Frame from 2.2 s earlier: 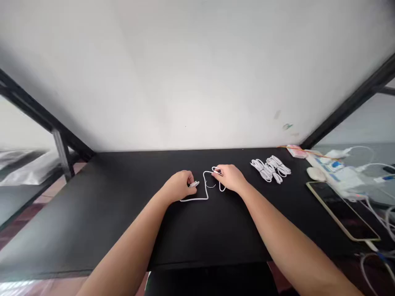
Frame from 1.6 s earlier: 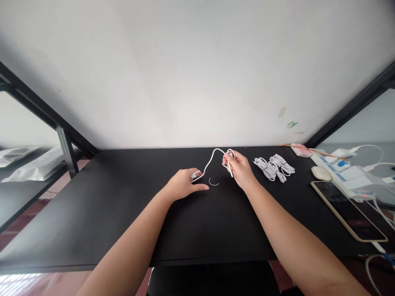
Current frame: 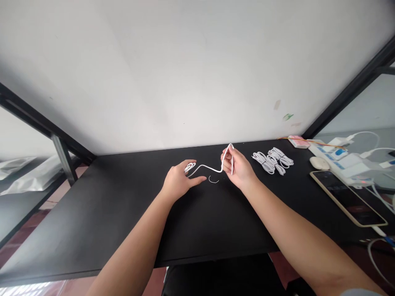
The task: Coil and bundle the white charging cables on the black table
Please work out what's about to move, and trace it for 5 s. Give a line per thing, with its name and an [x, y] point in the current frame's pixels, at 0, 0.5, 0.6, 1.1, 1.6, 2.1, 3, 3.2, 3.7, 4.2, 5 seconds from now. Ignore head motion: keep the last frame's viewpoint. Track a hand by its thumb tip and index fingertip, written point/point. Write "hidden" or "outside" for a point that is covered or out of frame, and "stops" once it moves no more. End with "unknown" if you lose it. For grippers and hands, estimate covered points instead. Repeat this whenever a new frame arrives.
white charging cable: [210, 169] [209, 167] [207, 168] [201, 171] [198, 169] [201, 168] [206, 175] [209, 171] [209, 173] [218, 162] [219, 161]
left hand: [205, 178]/[197, 164] [205, 179]/[187, 177] [207, 179]/[189, 176] [213, 180]/[205, 178] [210, 178]/[193, 176] [209, 174]/[203, 170] [211, 179]/[209, 184] [211, 175]/[210, 181] [212, 176]/[207, 184] [211, 184]/[215, 176] [210, 180]/[213, 182]
right hand: [229, 145]/[224, 153] [227, 146]/[223, 155] [222, 150]/[217, 160] [206, 164]/[202, 173] [206, 165]/[198, 167] [205, 166]/[205, 165] [202, 173]/[206, 176] [208, 166]/[210, 172] [208, 166]/[212, 172] [224, 152]/[226, 159] [223, 152]/[226, 160]

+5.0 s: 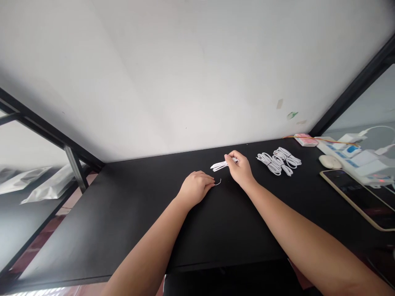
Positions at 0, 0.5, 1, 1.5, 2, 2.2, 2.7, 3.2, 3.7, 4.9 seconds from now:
white charging cable: [222, 164] [222, 165] [222, 165] [223, 163] [215, 170] [215, 170] [216, 170] [215, 167] [211, 167] [209, 167]
thin white twist tie: [218, 183] [216, 183] [218, 180] [210, 170] [210, 169] [211, 169] [208, 167] [212, 166] [211, 165] [210, 164]
left hand: [215, 184]/[217, 186] [222, 192]/[217, 184] [216, 181]/[215, 184] [208, 171]/[208, 174] [211, 172]/[211, 175] [212, 173]/[211, 174] [208, 174]/[209, 173] [215, 174]/[213, 173] [214, 173]/[212, 172] [211, 171]/[209, 169]
right hand: [226, 155]/[229, 163] [225, 156]/[228, 163] [224, 157]/[227, 164] [226, 155]/[229, 162] [214, 164]/[217, 169] [214, 163]/[217, 169] [217, 161]/[220, 168] unknown

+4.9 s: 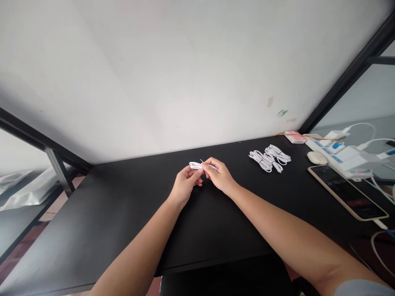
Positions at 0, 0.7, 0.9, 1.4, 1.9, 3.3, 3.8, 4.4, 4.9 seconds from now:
left hand: [203, 170]/[201, 168] [205, 172]/[201, 171] [204, 173]/[199, 168] [202, 175]/[203, 166] [202, 174]/[201, 170] [204, 176]/[202, 178] [204, 174]/[202, 176] [200, 167]/[197, 170] [200, 167]/[198, 172]
right hand: [203, 164]/[205, 170] [203, 163]/[204, 168] [203, 164]/[203, 165] [201, 165]/[201, 163] [201, 166]/[205, 172] [201, 170]/[204, 173] [200, 168]/[206, 177] [199, 172]/[198, 171] [200, 173]/[200, 174]

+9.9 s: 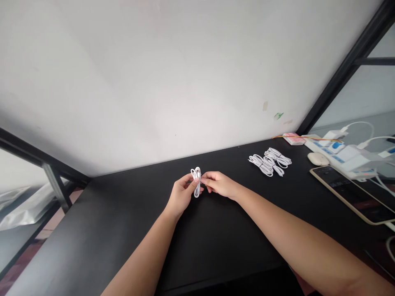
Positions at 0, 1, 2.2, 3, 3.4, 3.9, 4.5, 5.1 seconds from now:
right hand: [200, 180]/[201, 185] [201, 180]/[202, 186] [200, 183]/[203, 188] [200, 184]/[203, 188] stops

